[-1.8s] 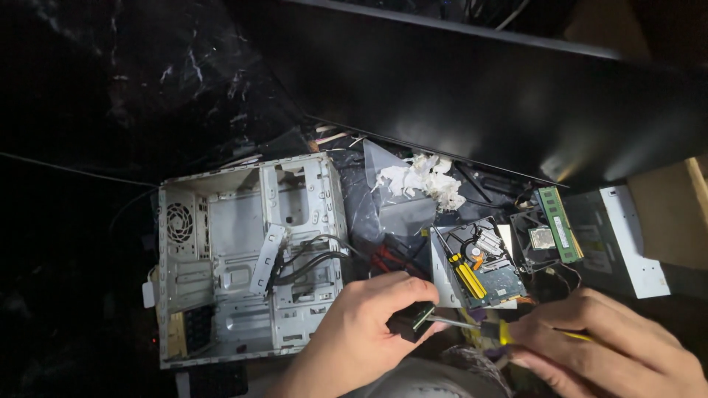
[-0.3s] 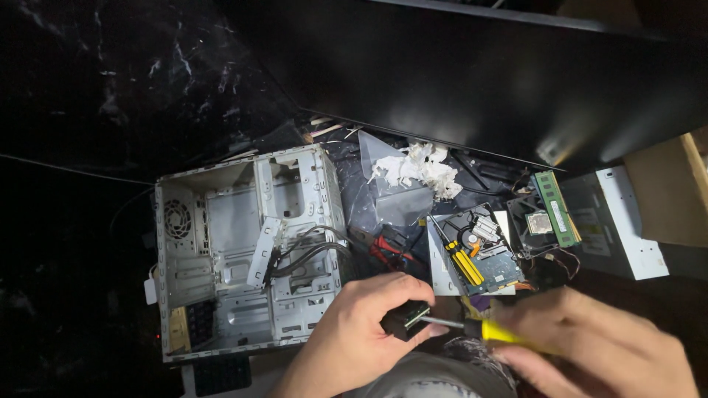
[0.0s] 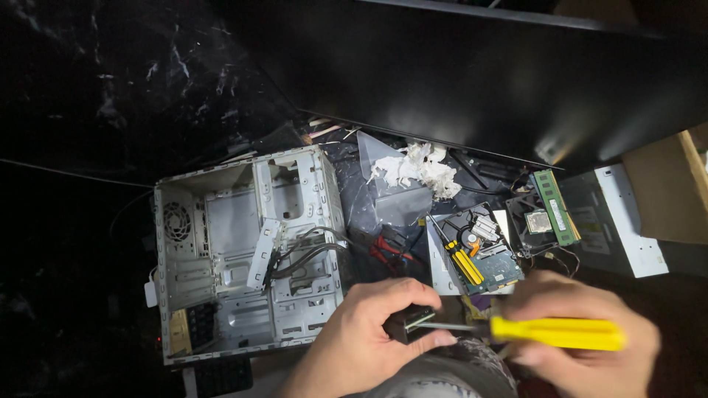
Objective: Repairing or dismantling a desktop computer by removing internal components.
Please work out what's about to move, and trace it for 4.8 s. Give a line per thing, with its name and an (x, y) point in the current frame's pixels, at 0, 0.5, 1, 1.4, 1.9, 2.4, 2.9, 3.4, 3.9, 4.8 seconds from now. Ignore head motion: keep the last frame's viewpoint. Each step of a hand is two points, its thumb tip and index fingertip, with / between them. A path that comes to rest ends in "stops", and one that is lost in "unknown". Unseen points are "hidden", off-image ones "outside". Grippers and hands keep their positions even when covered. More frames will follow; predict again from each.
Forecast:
large yellow-handled screwdriver: (520, 331) (535, 354) (528, 339) (538, 354) (560, 353) (533, 360) (522, 361) (493, 358) (484, 335) (524, 356)
left hand: (450, 343)/(436, 308) (451, 348)/(439, 314) (457, 352)/(446, 316) (453, 348)/(443, 313) (451, 348)/(441, 314) (447, 349)/(436, 319) (441, 347)/(431, 316) (440, 348)/(429, 317) (437, 351)/(422, 321) (445, 353)/(428, 326)
right hand: (513, 355)/(518, 314) (518, 370)/(528, 337) (526, 356)/(522, 322) (535, 363)/(542, 331) (563, 354)/(565, 320) (517, 368)/(528, 342) (506, 366)/(518, 340) (472, 366)/(482, 340) (476, 350)/(475, 325) (522, 357)/(523, 332)

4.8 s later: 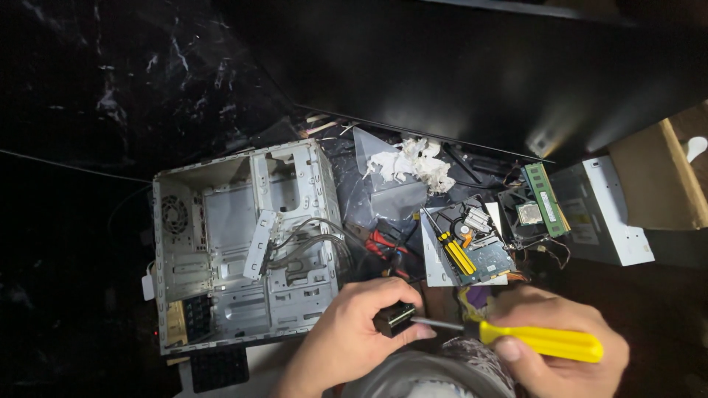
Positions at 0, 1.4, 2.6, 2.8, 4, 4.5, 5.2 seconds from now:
large yellow-handled screwdriver: (507, 335) (480, 352) (470, 373) (475, 378) (455, 338) (445, 322) (497, 336)
small black card reader module: (394, 318) (391, 338) (389, 347) (389, 350) (404, 302) (399, 301) (442, 335)
left hand: (432, 335)/(416, 310) (427, 356)/(412, 329) (424, 370)/(415, 341) (425, 371)/(415, 343) (376, 281)/(421, 282) (369, 298)/(409, 281) (389, 313)/(420, 292)
right hand: (505, 336)/(506, 312) (468, 360)/(474, 333) (460, 379)/(467, 352) (461, 383)/(466, 360) (432, 349)/(437, 309) (413, 326)/(420, 291) unknown

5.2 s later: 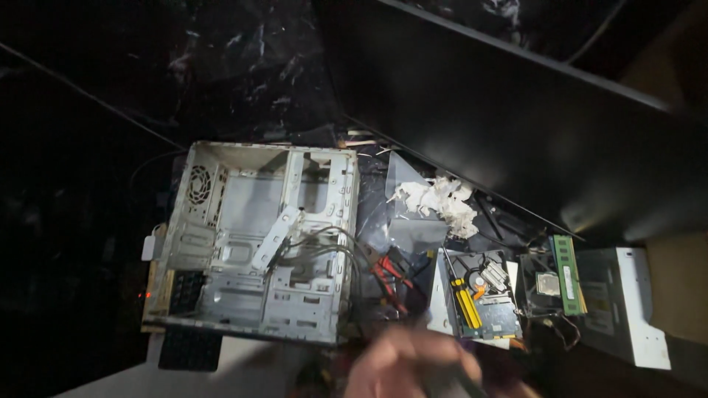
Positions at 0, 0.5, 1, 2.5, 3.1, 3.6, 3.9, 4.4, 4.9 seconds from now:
large yellow-handled screwdriver: (483, 395) outside (469, 387) (394, 270) (393, 245) (375, 327) (386, 330) (438, 331) (493, 347)
small black card reader module: (442, 378) (449, 365) outside (321, 318) (303, 302) (330, 284) (347, 293) (384, 309) (402, 334)
black pliers: hidden hidden hidden hidden hidden (351, 290) (363, 292) (412, 312) (446, 327)
left hand: (393, 340)/(428, 327) (417, 352)/(441, 323) outside/(447, 381) (347, 322)/(316, 297) (330, 301)/(296, 279) (333, 285)/(335, 262) (347, 290)/(351, 271) (377, 307)/(384, 284) (401, 325)/(400, 313)

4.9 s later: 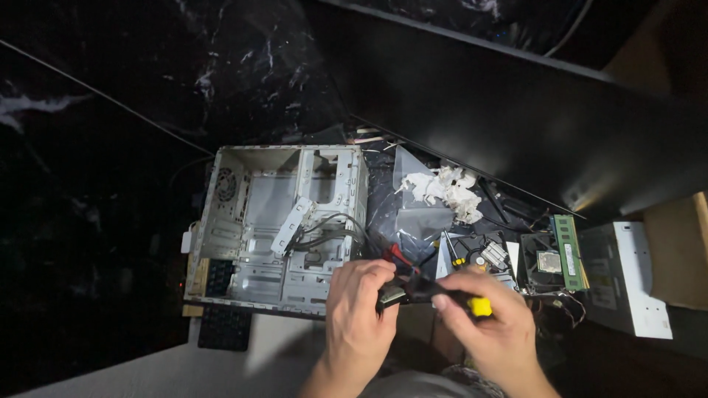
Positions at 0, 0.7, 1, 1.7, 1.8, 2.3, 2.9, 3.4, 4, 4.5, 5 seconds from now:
large yellow-handled screwdriver: (478, 306) (443, 369) (435, 369) (435, 372) (435, 377) (440, 382) (444, 375) (452, 397) (494, 378) (464, 370) (525, 366)
small black card reader module: (391, 295) (397, 321) (398, 327) hidden hidden hidden hidden (430, 320) (426, 321) (437, 325) (434, 324)
black pliers: (434, 291) (414, 311) (415, 312) (416, 320) (414, 320) (416, 320) (433, 315) (455, 339) (475, 333) (457, 323) (507, 336)
left hand: (392, 290)/(387, 274) (392, 325)/(392, 298) (391, 333)/(393, 304) (393, 341)/(398, 309) (393, 344)/(398, 310) (393, 342)/(398, 304) (406, 336)/(412, 297) (420, 328)/(424, 296) (424, 323)/(424, 304) (427, 340)/(436, 309) (441, 320)/(433, 309)
right hand: (439, 300)/(446, 281) (417, 339)/(418, 322) (421, 348)/(417, 325) (421, 353)/(418, 331) (421, 354)/(418, 333) (424, 357)/(417, 333) (441, 361)/(440, 328) (454, 372)/(447, 343) (469, 358)/(475, 335) (469, 379)/(464, 334) (500, 358)/(507, 329)

